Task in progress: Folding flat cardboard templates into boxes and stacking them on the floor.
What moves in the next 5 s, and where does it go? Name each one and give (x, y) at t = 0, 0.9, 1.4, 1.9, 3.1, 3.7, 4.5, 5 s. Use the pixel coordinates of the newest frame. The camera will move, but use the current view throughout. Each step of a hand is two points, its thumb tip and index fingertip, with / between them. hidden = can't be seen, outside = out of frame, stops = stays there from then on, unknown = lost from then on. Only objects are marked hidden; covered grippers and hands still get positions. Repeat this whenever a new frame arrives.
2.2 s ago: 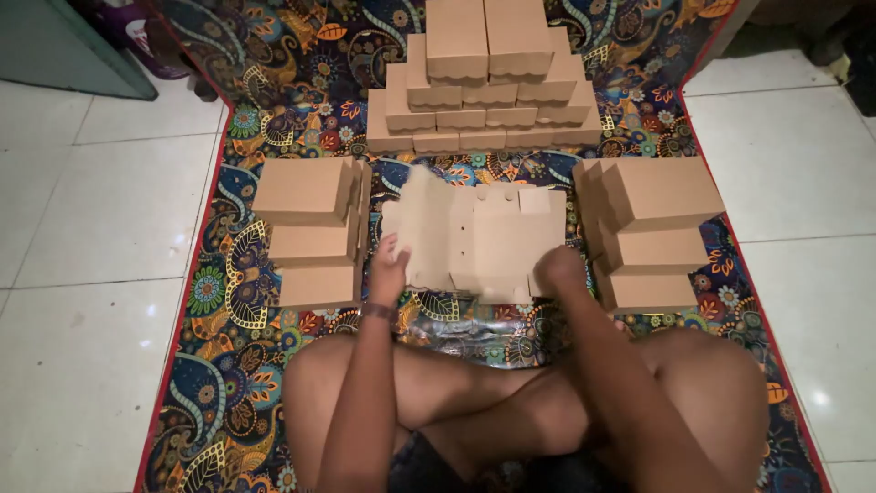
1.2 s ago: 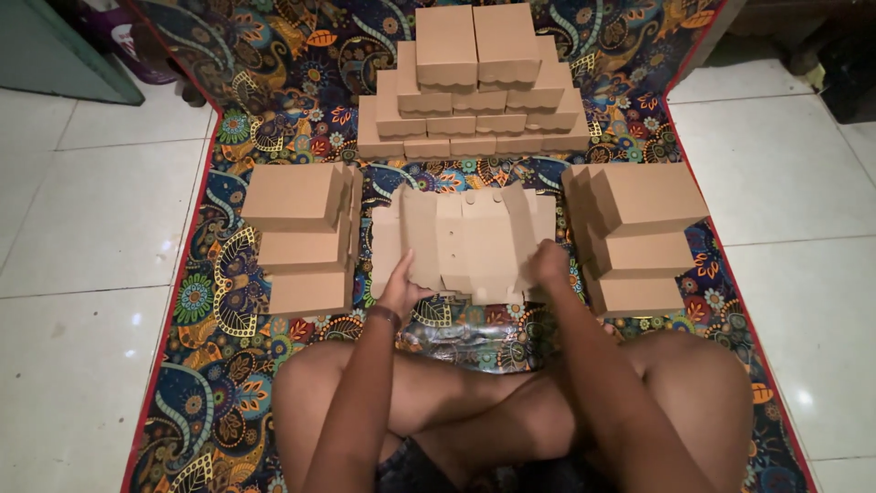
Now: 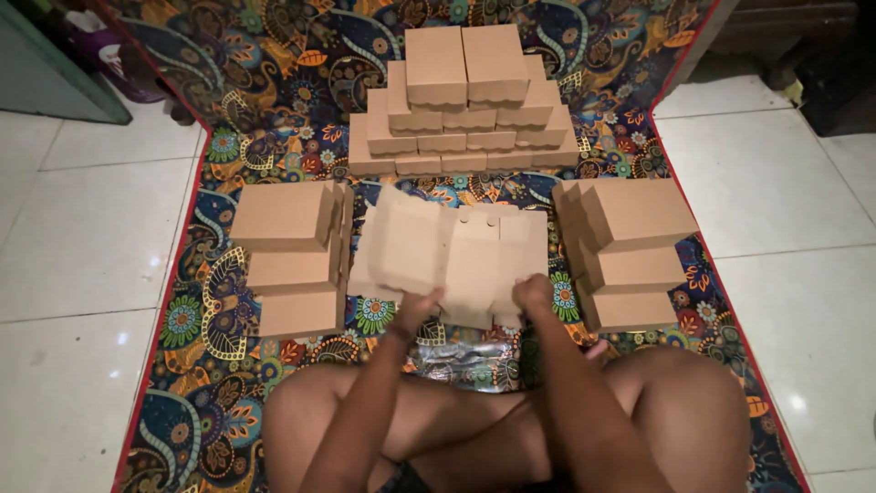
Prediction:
brown cardboard box template: (458, 263) (457, 273) (455, 273) (450, 276) (453, 263) (453, 260) (454, 269) (443, 276)
left hand: (453, 286)/(440, 289) (417, 275)/(427, 274) (433, 292)/(432, 291) (436, 284)/(415, 279) (386, 272)/(387, 268) (453, 307)/(450, 275) (411, 273)/(390, 267) (439, 292)/(426, 281)
right hand: (515, 283)/(524, 286) (518, 288)/(515, 288) (509, 293)/(516, 290) (506, 287)/(513, 289) (523, 278)/(501, 275) (455, 310)/(464, 282) (484, 277)/(510, 260) (451, 279)/(458, 273)

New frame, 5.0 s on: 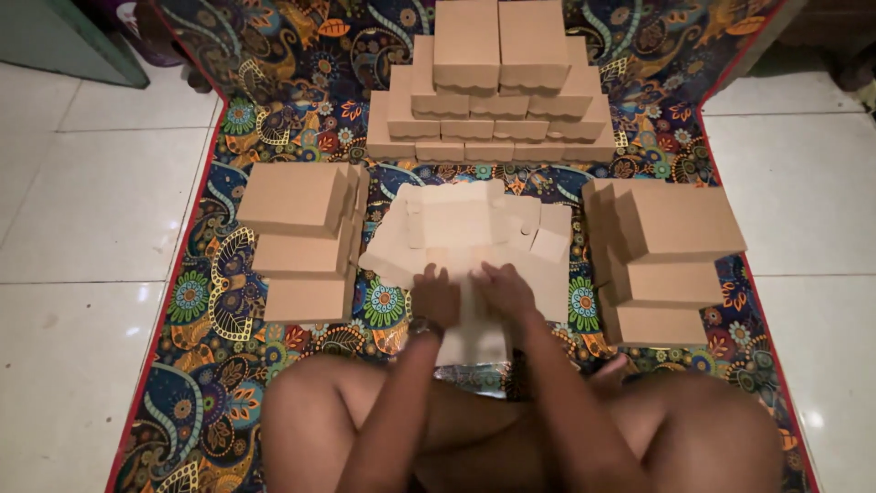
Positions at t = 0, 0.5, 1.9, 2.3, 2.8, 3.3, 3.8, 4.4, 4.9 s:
brown cardboard box template: (463, 267) (468, 266) (471, 295) (468, 286) (463, 291) (469, 278) (479, 271) (479, 259) (471, 255)
left hand: (457, 283)/(444, 271) (429, 263)/(429, 255) (460, 261)/(455, 263) (448, 225)/(416, 207) (457, 243)/(449, 213) (433, 256)/(424, 228) (442, 351)/(462, 303) (453, 308)/(444, 309) (447, 302)/(446, 269)
right hand: (471, 273)/(479, 266) (507, 259)/(505, 255) (502, 268)/(491, 254) (495, 246)/(494, 227) (488, 255)/(495, 225) (529, 233)/(540, 207) (505, 380)/(492, 331) (503, 332)/(504, 316) (497, 298)/(484, 284)

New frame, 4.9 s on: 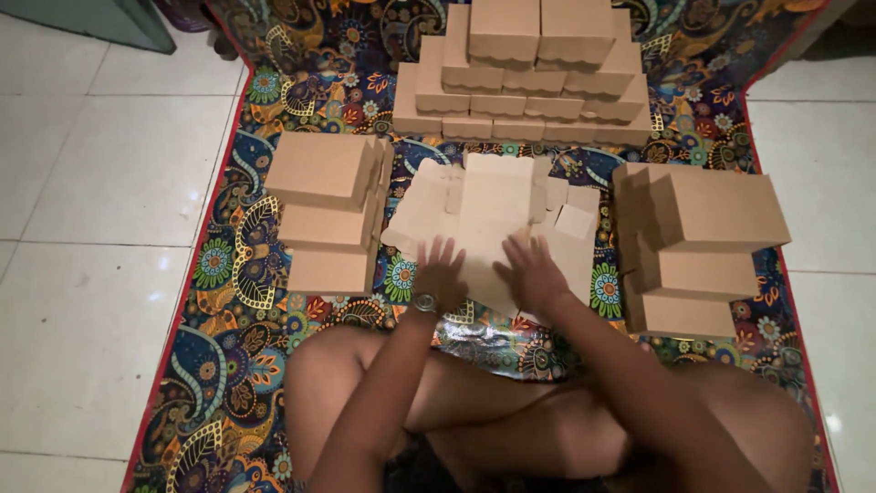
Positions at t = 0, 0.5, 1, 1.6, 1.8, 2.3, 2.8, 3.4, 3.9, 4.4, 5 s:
brown cardboard box template: (489, 236) (492, 239) (498, 247) (509, 258) (511, 256) (497, 242) (489, 263) (493, 263) (475, 258) (477, 259) (469, 261)
left hand: (462, 281)/(463, 249) (468, 302)/(467, 254) (478, 285)/(456, 278) (488, 298)/(489, 260) (490, 297)/(488, 260) (462, 245)/(442, 223) (443, 264)/(439, 247) (436, 256)/(435, 244) (432, 254)/(429, 243) (442, 258)/(440, 247) (460, 269)/(456, 260)
right hand: (513, 280)/(501, 265) (515, 309)/(513, 261) (530, 296)/(527, 292) (533, 271)/(534, 254) (531, 274)/(535, 253) (475, 271)/(471, 259) (553, 261)/(552, 239) (538, 275)/(551, 227) (526, 270)/(524, 243) (519, 257)/(527, 243) (456, 269)/(462, 251)

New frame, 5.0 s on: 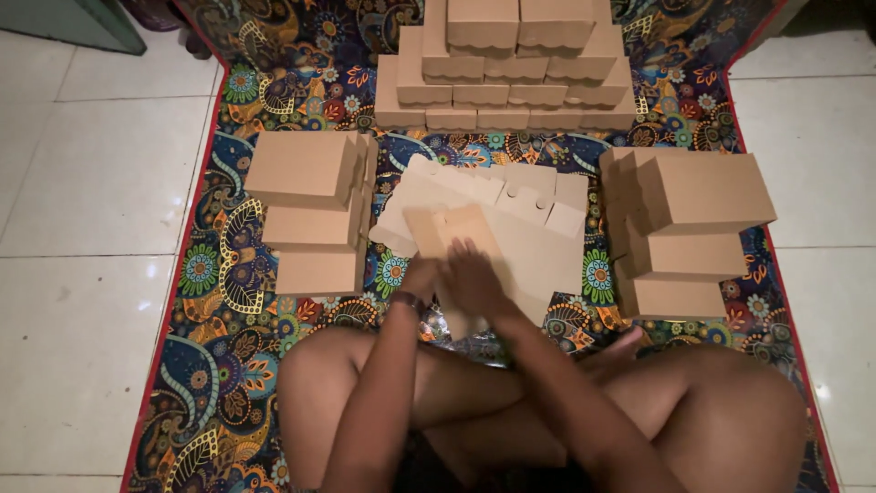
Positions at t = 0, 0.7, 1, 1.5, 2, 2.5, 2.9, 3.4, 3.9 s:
brown cardboard box template: (458, 257) (456, 259) (467, 239) (487, 227) (500, 223) (506, 229) stops
left hand: (450, 266)/(445, 258) (449, 254)/(445, 255) (439, 242)/(445, 242) (477, 265)/(478, 268) (433, 254)/(431, 253) (441, 260)/(438, 261) (456, 262)/(450, 264) (465, 268)/(458, 265) (478, 271)/(470, 274)
right hand: (446, 266)/(451, 248) (459, 273)/(471, 232) (520, 212)/(521, 194) (475, 272)/(472, 241) (454, 283)/(465, 277) (462, 271)/(471, 275) (462, 278)/(462, 283) (479, 273)/(474, 273) (475, 274)/(471, 265)

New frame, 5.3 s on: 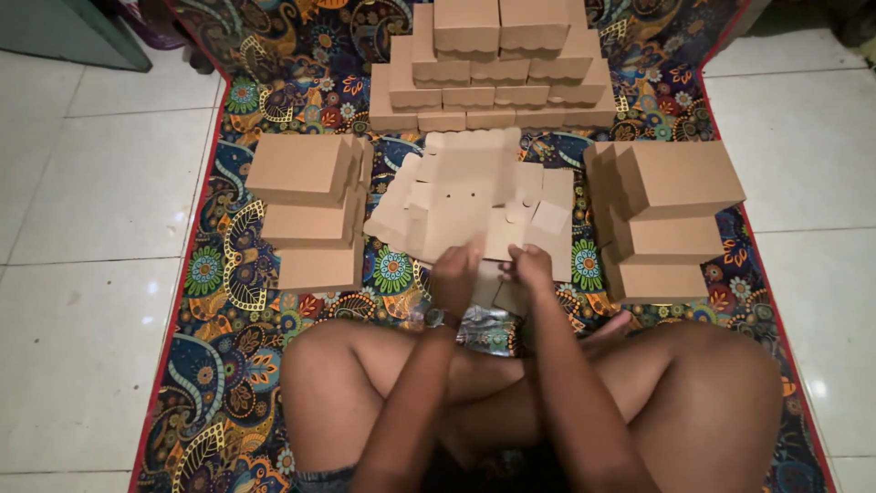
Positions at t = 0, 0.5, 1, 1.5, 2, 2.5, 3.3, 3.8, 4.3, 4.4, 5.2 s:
brown cardboard box template: (465, 212) (466, 213) (468, 209) (467, 219) (471, 221) (513, 223) (505, 236) (502, 228) (489, 232) (487, 235) (448, 239)
left hand: (479, 255)/(473, 249) (470, 255)/(475, 240) (477, 251)/(480, 236) (475, 259)/(481, 241) (460, 237)/(436, 216) (504, 263)/(506, 249) (458, 253)/(456, 255) (462, 254)/(457, 258) (461, 259)/(459, 261) (460, 259)/(460, 260) (433, 222)/(445, 237)
right hand: (509, 246)/(511, 251) (484, 245)/(484, 252) (484, 246)/(486, 248) (480, 250)/(494, 249) (495, 265)/(512, 256) (521, 203)/(523, 195) (471, 248)/(467, 250) (469, 246)/(469, 242) (463, 256)/(460, 262) (456, 263)/(456, 266) (460, 255)/(475, 237)

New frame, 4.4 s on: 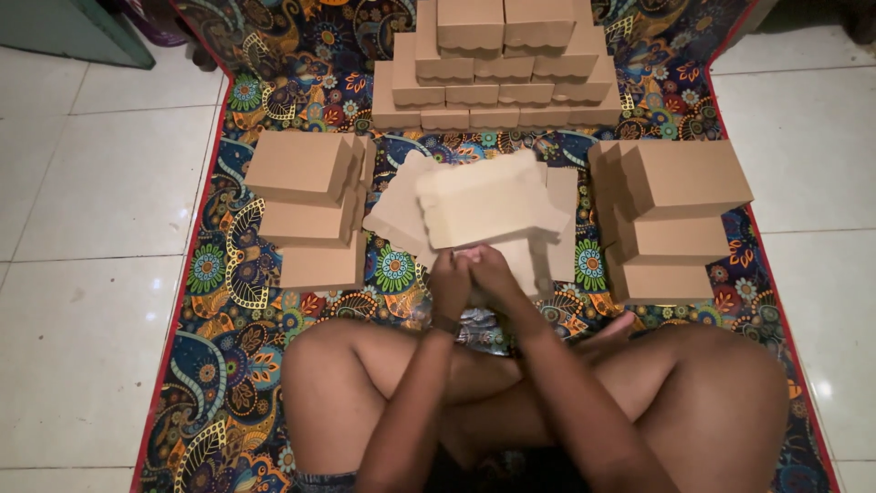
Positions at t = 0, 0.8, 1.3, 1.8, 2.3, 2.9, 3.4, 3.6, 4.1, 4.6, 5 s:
brown cardboard box template: (490, 233) (451, 237) (454, 241) (442, 233) (443, 233) (443, 231) (453, 239) (460, 244) (454, 236) (485, 247) (486, 245)
left hand: (462, 257)/(462, 257) (437, 219)/(448, 234) (437, 225)/(428, 225) (469, 241)/(468, 227) (467, 240)/(463, 227) (469, 244)/(463, 231) (479, 259)/(475, 243) (428, 229)/(394, 218) (410, 222)/(402, 211) (463, 228)/(469, 225) (465, 225)/(468, 225)
right hand: (459, 260)/(459, 263) (463, 253)/(478, 234) (482, 236)/(484, 232) (485, 229)/(485, 232) (481, 234)/(481, 238) (478, 243)/(477, 240) (483, 248)/(494, 253) (494, 242)/(502, 248) (504, 239)/(522, 241) (503, 220)/(503, 222) (480, 229)/(478, 228)

